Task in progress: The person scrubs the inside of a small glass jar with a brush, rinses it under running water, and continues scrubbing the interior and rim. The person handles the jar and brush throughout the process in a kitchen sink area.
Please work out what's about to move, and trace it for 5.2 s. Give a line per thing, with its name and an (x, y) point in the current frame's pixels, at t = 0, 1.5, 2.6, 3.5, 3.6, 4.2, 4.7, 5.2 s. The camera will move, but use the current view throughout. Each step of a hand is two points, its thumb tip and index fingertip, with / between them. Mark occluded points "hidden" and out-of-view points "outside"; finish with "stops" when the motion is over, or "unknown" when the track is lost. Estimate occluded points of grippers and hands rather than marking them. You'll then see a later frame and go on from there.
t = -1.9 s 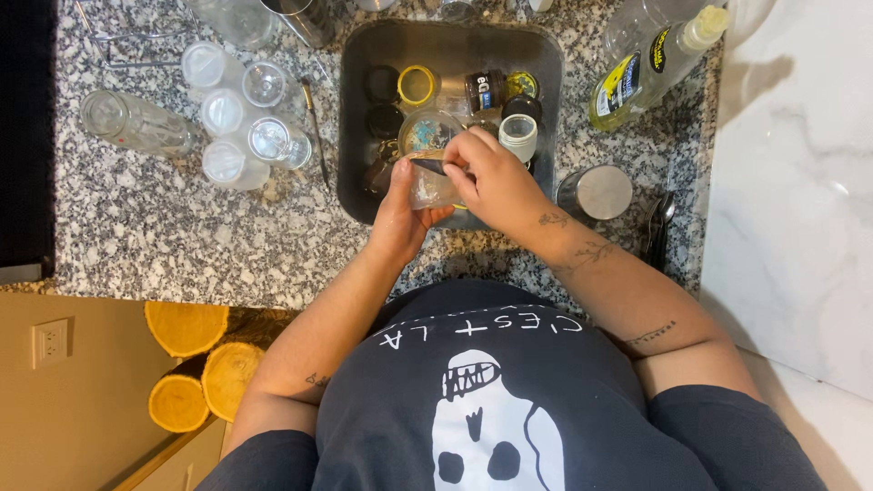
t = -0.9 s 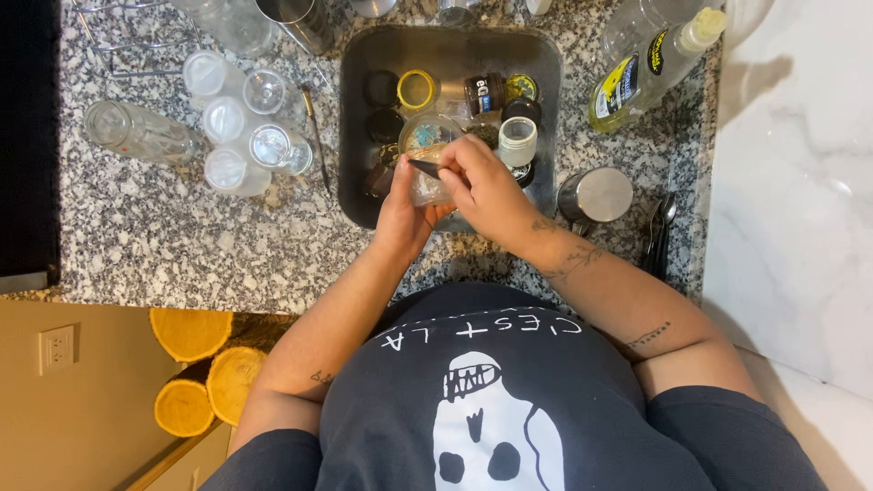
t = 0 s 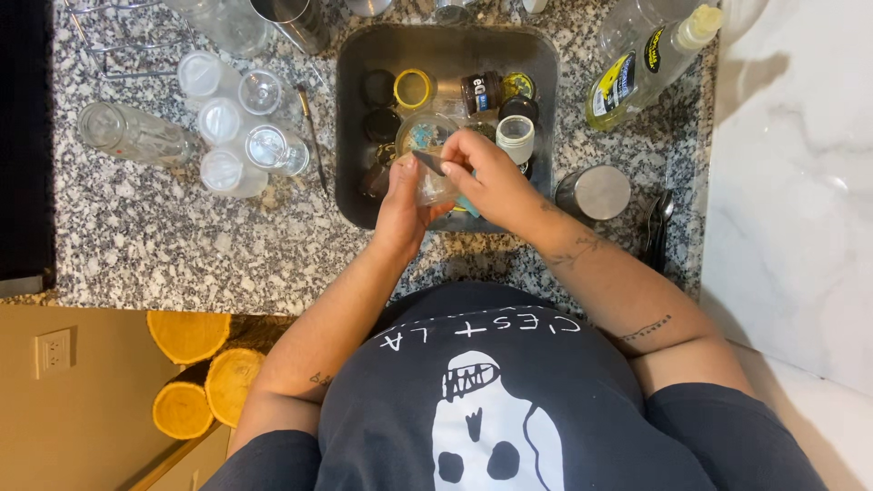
knife with wooden handle: (438, 166) (439, 171) (442, 170) (438, 170) (438, 170) (436, 166) (433, 185) (436, 166)
left hand: (409, 159)/(419, 158) (395, 163)/(403, 153) (412, 160)/(421, 159) (413, 162)/(420, 167) (413, 160)/(421, 164) (414, 158)/(431, 165) stops
right hand: (443, 165)/(443, 161) (448, 171)/(450, 165) (454, 170)/(449, 163) (447, 170)/(446, 165) (447, 171)/(446, 167) (446, 168)/(443, 162) (439, 186)/(439, 177) (444, 170)/(441, 163)

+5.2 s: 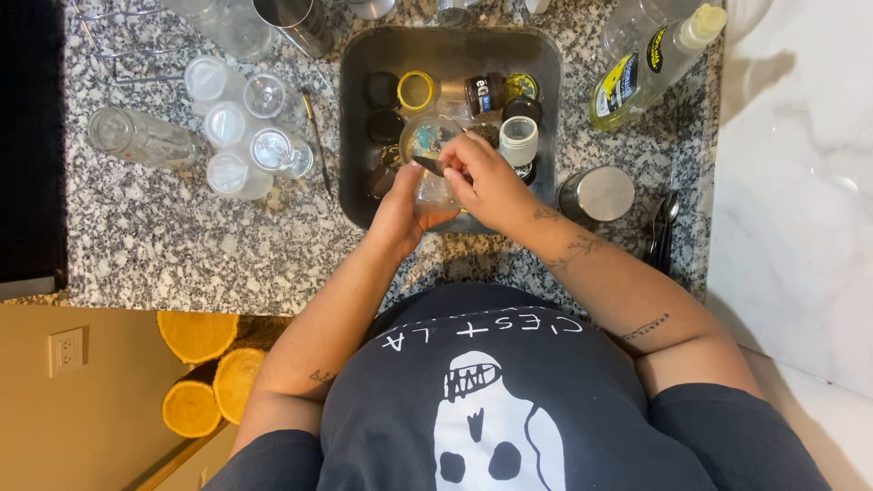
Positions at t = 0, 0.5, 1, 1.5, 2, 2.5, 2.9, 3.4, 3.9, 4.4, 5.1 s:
small glass jar with amber rim: (436, 188) (432, 187) (432, 189) (435, 191) (419, 166) (429, 171) (420, 175) (428, 177) (427, 176) (434, 175) (441, 182)
knife with wooden handle: (438, 168) (433, 172) (433, 174) (436, 172) (444, 163) (464, 162) (460, 170) (458, 156) (453, 150) (459, 148) (452, 150)
left hand: (419, 158)/(437, 165) (415, 153)/(438, 163) (419, 156)/(432, 162) (422, 160)/(432, 167) (386, 142)/(410, 146) (425, 189)/(398, 142) (433, 208)/(387, 144) (439, 199)/(398, 144) (442, 197)/(400, 139) (430, 184)/(415, 141) (455, 211)/(418, 145)
right hand: (446, 172)/(443, 165) (441, 175)/(439, 168) (443, 177)/(440, 172) (444, 174)/(444, 167) (456, 165)/(456, 161) (475, 158)/(472, 153) (472, 170)/(476, 170) (467, 161)/(474, 162) (463, 156)/(471, 159) (471, 157)/(466, 161) (466, 156)/(468, 144)

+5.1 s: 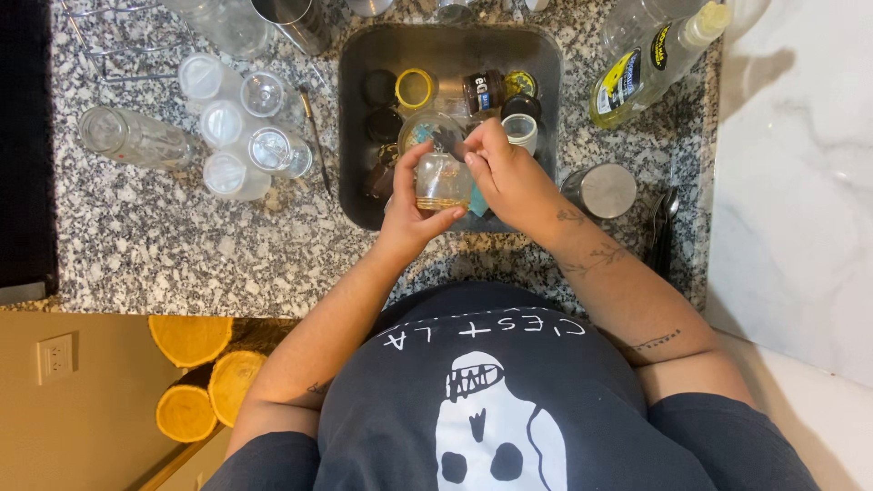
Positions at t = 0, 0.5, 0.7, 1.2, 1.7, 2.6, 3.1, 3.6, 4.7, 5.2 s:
small glass jar with amber rim: (442, 180) (441, 179) (440, 177) (439, 179) (439, 179) (443, 189) (459, 195) (463, 198) (453, 195) (448, 192)
knife with wooden handle: (454, 147) (455, 153) (457, 146) (450, 157) (454, 145) (460, 164) (483, 163) (483, 175) (473, 175) (464, 174)
left hand: (456, 209)/(418, 143) (456, 206)/(418, 145) (456, 203)/(417, 141) (459, 202)/(421, 144) (461, 203)/(422, 144) (461, 223)/(438, 154) (471, 230)/(465, 151) (475, 232)/(468, 159) (464, 231)/(454, 156) (461, 226)/(454, 154)
right hand: (468, 154)/(470, 142) (465, 160)/(469, 150) (467, 155)/(472, 144) (460, 163)/(467, 153) (466, 154)/(471, 145) (469, 173)/(474, 164) (494, 175)/(497, 168) (490, 188)/(497, 182) (481, 184)/(483, 175) (471, 184)/(477, 177)

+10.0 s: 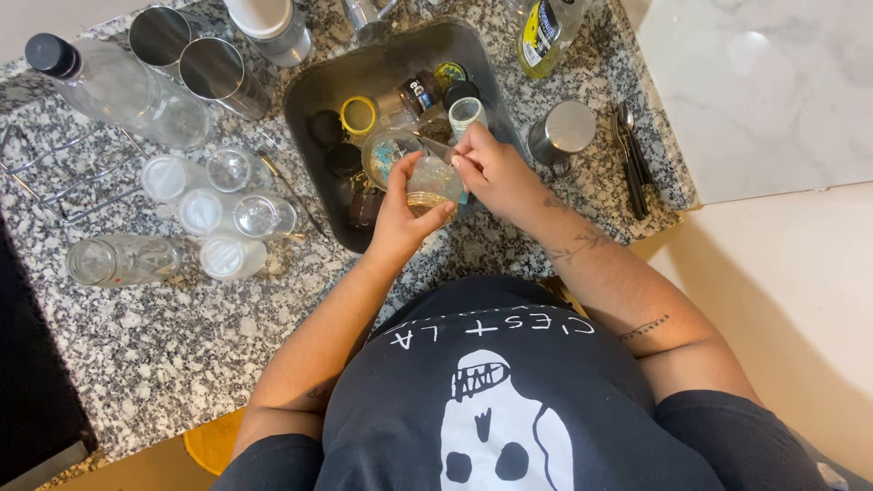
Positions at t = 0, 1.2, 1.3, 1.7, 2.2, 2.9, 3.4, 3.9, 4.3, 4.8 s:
small glass jar with amber rim: (434, 181) (430, 184) (429, 181) (430, 178) (430, 188) (415, 167) (406, 123) (411, 124) (405, 145) (418, 154)
knife with wooden handle: (445, 153) (440, 158) (441, 150) (444, 145) (437, 156) (437, 75) (430, 68) (437, 67) (427, 113) (455, 188)
left hand: (453, 203)/(419, 153) (448, 199)/(417, 156) (446, 196)/(414, 151) (449, 198)/(414, 148) (445, 200)/(412, 159) (426, 181)/(391, 151) (427, 138)/(389, 102) (429, 133)/(394, 103) (418, 146)/(388, 130) (404, 128)/(398, 136)
right hand: (457, 160)/(457, 155) (452, 163)/(456, 156) (455, 158)/(460, 152) (455, 152)/(459, 146) (449, 162)/(451, 160) (412, 47)/(426, 35) (411, 25)/(402, 9) (415, 22)/(417, 20) (403, 113)/(407, 119) (419, 123)/(423, 134)

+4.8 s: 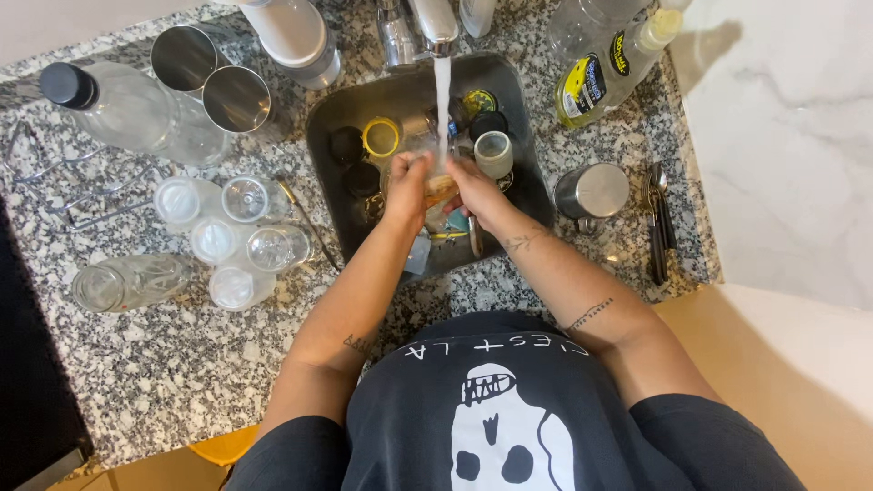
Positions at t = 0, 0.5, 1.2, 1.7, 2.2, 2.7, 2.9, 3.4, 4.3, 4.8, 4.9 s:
small glass jar with amber rim: (436, 181) (439, 178) (423, 194) (425, 205) (428, 209) (422, 206) (428, 210) stops
knife with wooden handle: (471, 222) (475, 214) (455, 182) (483, 203) (481, 204) (457, 194) (449, 190) (441, 201) stops
left hand: (425, 152)/(418, 158) (440, 148)/(427, 140) (393, 164)/(424, 170) (397, 180)/(429, 186) (403, 182)/(435, 192) (390, 178)/(434, 188) (395, 179)/(438, 186) (405, 188)/(422, 184) stops
right hand: (443, 155)/(445, 161) (444, 156)/(457, 146) (460, 183)/(451, 177) (453, 207)/(445, 198) (449, 207)/(455, 198) (463, 185)/(461, 194) (455, 190)/(460, 189) (446, 200)/(453, 196) (440, 206)/(447, 199) stops

